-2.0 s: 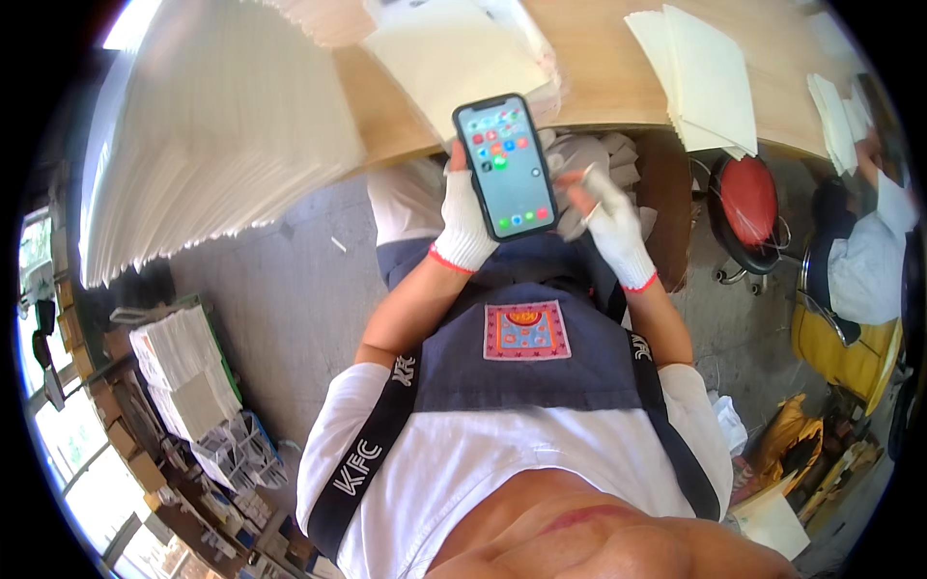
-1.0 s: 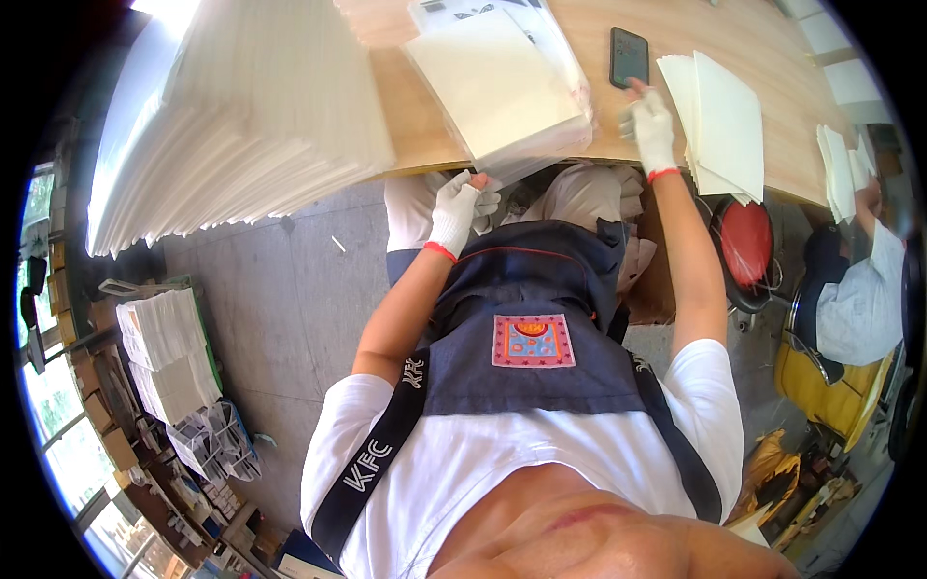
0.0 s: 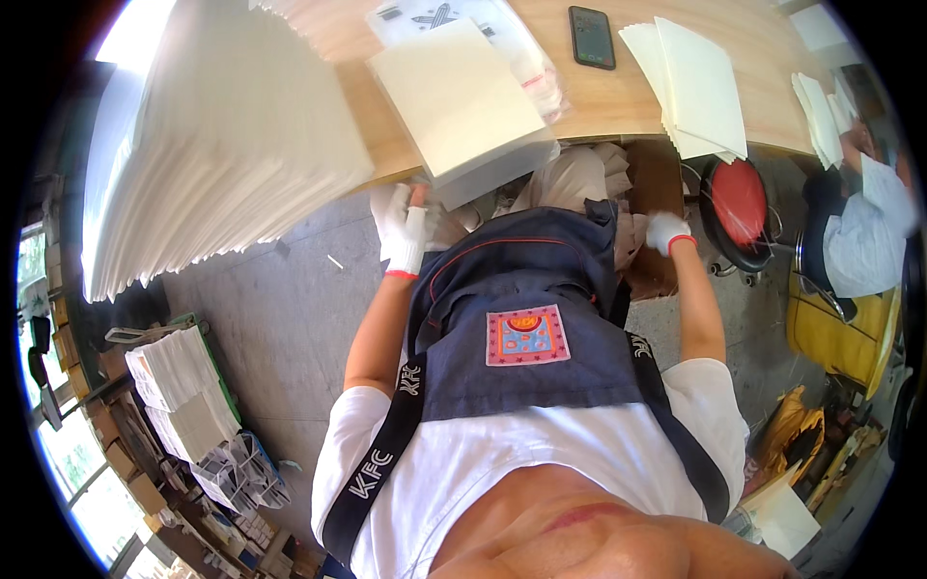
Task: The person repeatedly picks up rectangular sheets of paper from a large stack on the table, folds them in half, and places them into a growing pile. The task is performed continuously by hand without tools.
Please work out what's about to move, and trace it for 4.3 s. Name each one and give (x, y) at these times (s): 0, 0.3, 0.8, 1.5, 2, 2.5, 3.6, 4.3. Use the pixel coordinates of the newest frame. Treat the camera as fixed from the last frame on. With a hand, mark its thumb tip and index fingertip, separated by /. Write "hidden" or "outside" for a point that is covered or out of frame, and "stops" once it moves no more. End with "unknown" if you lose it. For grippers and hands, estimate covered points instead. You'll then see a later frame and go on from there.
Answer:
cream paper in clear sleeve: (458, 101) (452, 95) (449, 124) (126, 82) (120, 130) hidden hidden hidden
cream paper sheet: (702, 84) (702, 84) (702, 84) (702, 84) (702, 84) (704, 89) (680, 116) (548, 141)
left hand: (426, 195)/(423, 186) (445, 192)/(454, 173) (410, 191)/(411, 193) unknown
right hand: (655, 218)/(657, 218) (555, 150)/(555, 136) (550, 147)/(552, 155) (160, 36)/(193, 47) (575, 120)/(562, 108) (702, 138)/(683, 133) (725, 170)/(723, 150) (613, 179)/(604, 161)

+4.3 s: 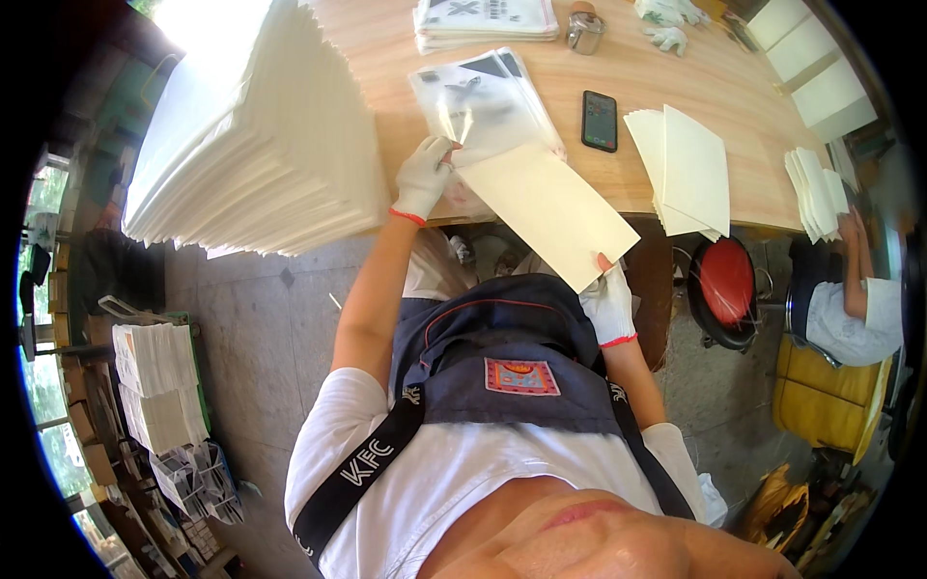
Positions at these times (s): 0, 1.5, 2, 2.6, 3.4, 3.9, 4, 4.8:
cream paper sheet: (547, 213) (516, 246) (495, 229) (517, 215) (498, 162) (500, 167) (503, 164) (485, 191)
clear printed plastic sleeve: (478, 127) (481, 143) (457, 157) (506, 182) (498, 162) (500, 174) (503, 170) (485, 191)
left hand: (445, 158)/(455, 151) (481, 233)/(499, 225) (477, 233)/(495, 225) (493, 257)/(500, 244) (459, 242)/(466, 244) (447, 247)/(445, 248) (451, 240)/(455, 232) (441, 240)/(440, 238)
right hand: (602, 253)/(596, 237) (551, 302)/(544, 289) (527, 289)/(521, 280) (535, 270)/(532, 259) (471, 246)/(476, 239) (636, 296)/(639, 297) (624, 319)/(627, 319) (562, 231)/(556, 240)

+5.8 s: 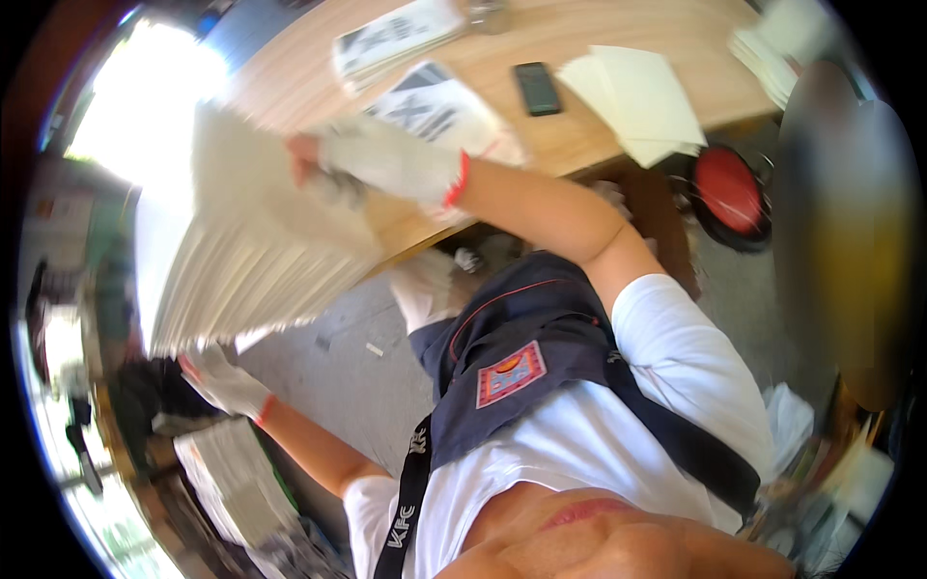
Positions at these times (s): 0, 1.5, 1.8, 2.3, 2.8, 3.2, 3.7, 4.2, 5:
cream paper sheet: (649, 96) (540, 203) (529, 194) (525, 192) (514, 207) (456, 160) (457, 160) (461, 177) (451, 197)
clear printed plastic sleeve: (442, 119) (442, 119) (425, 136) (421, 149) (441, 159) (451, 162) (450, 166) (459, 184) (448, 198)
left hand: (196, 363)/(184, 347) (431, 181)/(431, 163) (415, 183)/(418, 172) (425, 196)/(434, 176) (495, 206)/(494, 193) (501, 237)/(506, 230) (460, 253)/(465, 250) (437, 268)/(439, 260) (426, 256)/(426, 255)
right hand: (300, 148)/(311, 188) (618, 178)/(599, 171) (599, 183)/(584, 176) (590, 202)/(582, 192) (579, 231)/(568, 224) (523, 201)/(509, 200) (473, 252)/(478, 242) (650, 242)/(655, 241) (534, 198)/(530, 210)

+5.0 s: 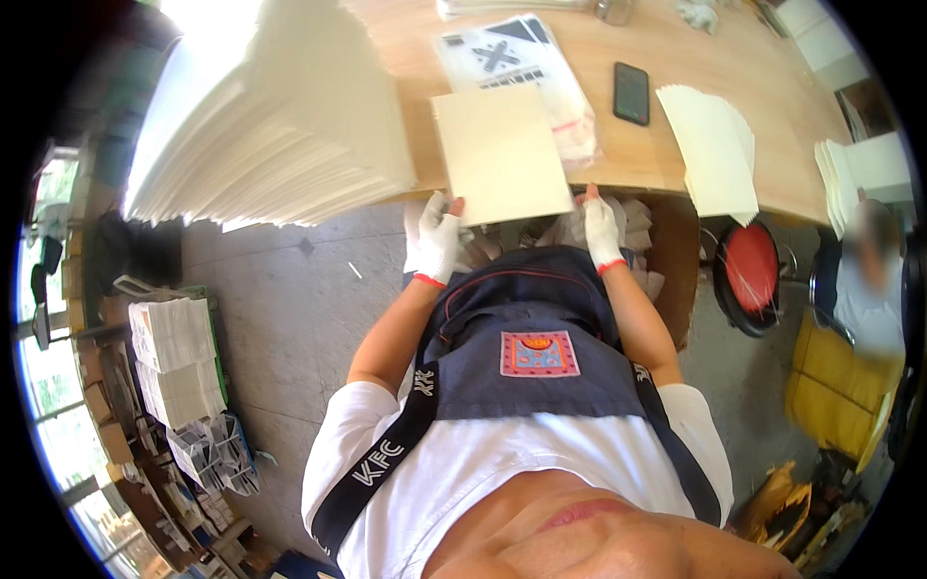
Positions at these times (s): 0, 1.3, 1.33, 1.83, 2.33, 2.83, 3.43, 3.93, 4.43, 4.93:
cream paper sheet: (501, 153) (172, 118) (172, 118) hidden hidden hidden hidden hidden hidden hidden
clear printed plastic sleeve: (501, 153) (172, 118) (172, 118) hidden hidden hidden hidden hidden hidden hidden
cream paper sheet: (710, 152) (710, 152) (710, 152) (708, 164) (652, 180) (582, 187) (575, 180) (545, 185) (526, 123) (514, 129)
clear printed plastic sleeve: (510, 72) (510, 72) (510, 72) (510, 72) (510, 72) (519, 83) (509, 99) (521, 145) (522, 128) (503, 138)
left hand: (459, 201)/(458, 199) (396, 256)/(400, 247) (411, 250)/(415, 242) (507, 149)/(510, 136) (490, 132)/(495, 114) (475, 124)/(481, 118) (487, 150)/(486, 126) (542, 218)/(548, 204) (502, 215)/(508, 210) (493, 211)/(500, 220)
right hand: (584, 191)/(574, 200) (673, 210)/(666, 213) (689, 219)/(682, 220) (709, 215)/(702, 216) (709, 234)/(699, 209) (640, 222)/(631, 204) (620, 233)/(614, 221) (579, 237)/(573, 226) (529, 214)/(525, 200) (559, 209)/(558, 205)

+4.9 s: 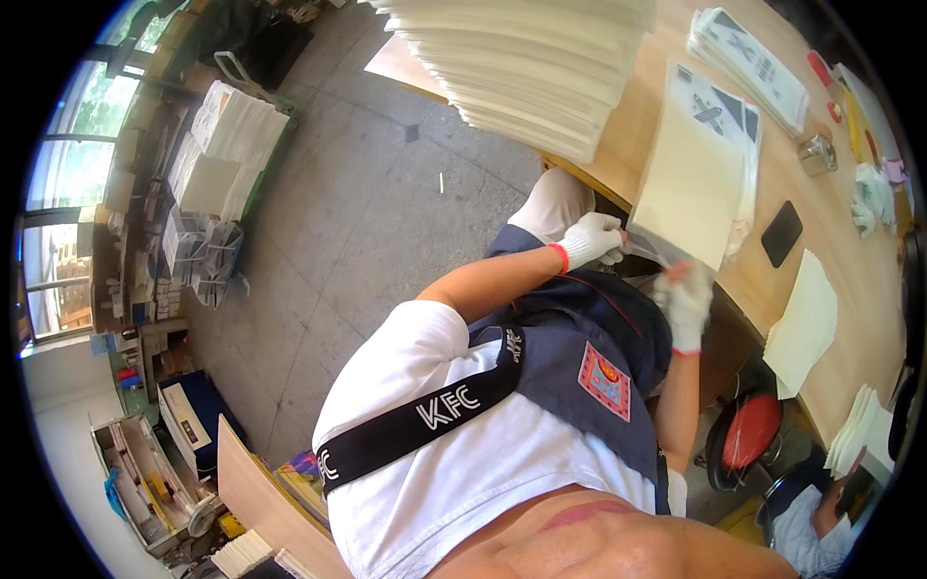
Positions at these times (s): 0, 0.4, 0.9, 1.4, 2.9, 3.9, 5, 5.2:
cream paper sheet: (691, 185) (687, 194) (666, 199) (697, 143) outside hidden hidden hidden
clear printed plastic sleeve: (690, 190) (685, 201) (666, 199) (698, 144) outside hidden hidden hidden
cream paper sheet: hidden hidden (811, 329) (811, 329) (800, 325) (709, 266) (690, 247) (696, 186)
clear printed plastic sleeve: hidden hidden (775, 198) (775, 198) (775, 198) (735, 172) (700, 211) (697, 188)
left hand: (624, 233)/(623, 244) (608, 225)/(616, 220) (600, 210)/(598, 204) (621, 196)/(617, 159) (683, 203)/(689, 193) (658, 152)/(667, 154) (655, 261)/(666, 257) (644, 260)/(653, 257)
right hand: (676, 274)/(676, 270) (686, 376)/(692, 375) (683, 271)/(684, 282) (706, 247)/(702, 246) (769, 359)/(765, 358) (717, 332)/(721, 314) (683, 304)/(681, 291) (692, 267)/(685, 252)

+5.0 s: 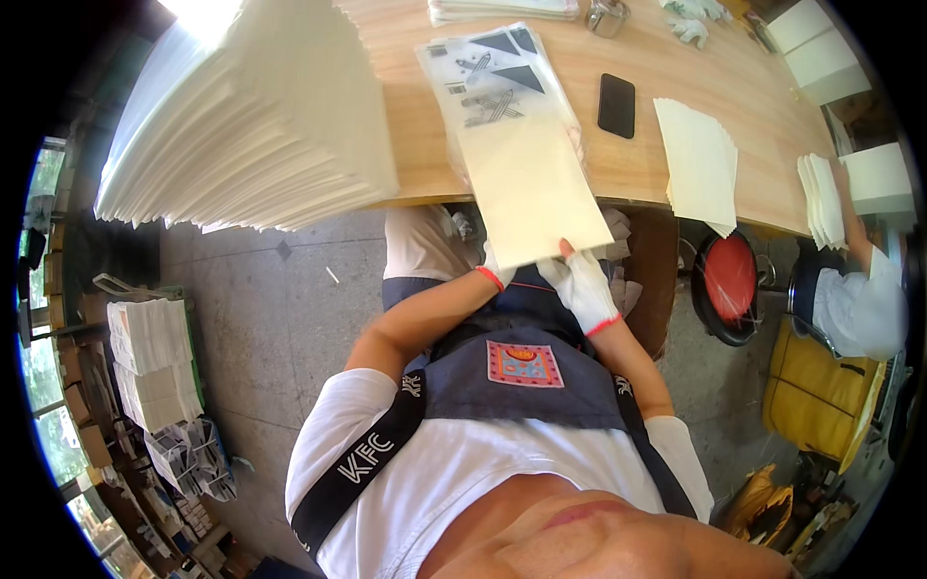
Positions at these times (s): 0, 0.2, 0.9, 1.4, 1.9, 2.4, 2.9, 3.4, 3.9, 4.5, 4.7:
cream paper sheet: (535, 190) (509, 133) (508, 136) (506, 141) (492, 161) (343, 77) (174, 65) hidden hidden hidden hidden
clear printed plastic sleeve: (519, 153) (509, 135) (507, 141) (508, 148) (493, 161) (340, 79) (174, 65) hidden hidden hidden hidden
cream paper sheet: hidden hidden hidden hidden (701, 171) (701, 171) (701, 171) (701, 171) (688, 192) (583, 225) (560, 217)
clear printed plastic sleeve: hidden hidden hidden hidden (505, 118) (505, 118) (505, 118) (505, 118) (505, 118) (505, 118) (506, 94)
left hand: (522, 221)/(530, 210) (515, 226)/(522, 216) (465, 221)/(469, 220) (460, 224)/(471, 209) (440, 206)/(435, 210) (184, 188)/(173, 166) (134, 224)/(141, 196) (407, 251)/(410, 244) (482, 162)/(487, 146) (469, 148)/(480, 133) (463, 142)/(474, 129)
right hand: (568, 239)/(560, 229) (557, 201)/(543, 192) (519, 228)/(517, 217) (608, 248)/(612, 235) (564, 202)/(561, 212) (496, 81)/(478, 73) (379, 29)/(379, 52) (692, 228)/(678, 229) (682, 233)/(669, 232) (642, 247)/(626, 228) (616, 241)/(602, 224)

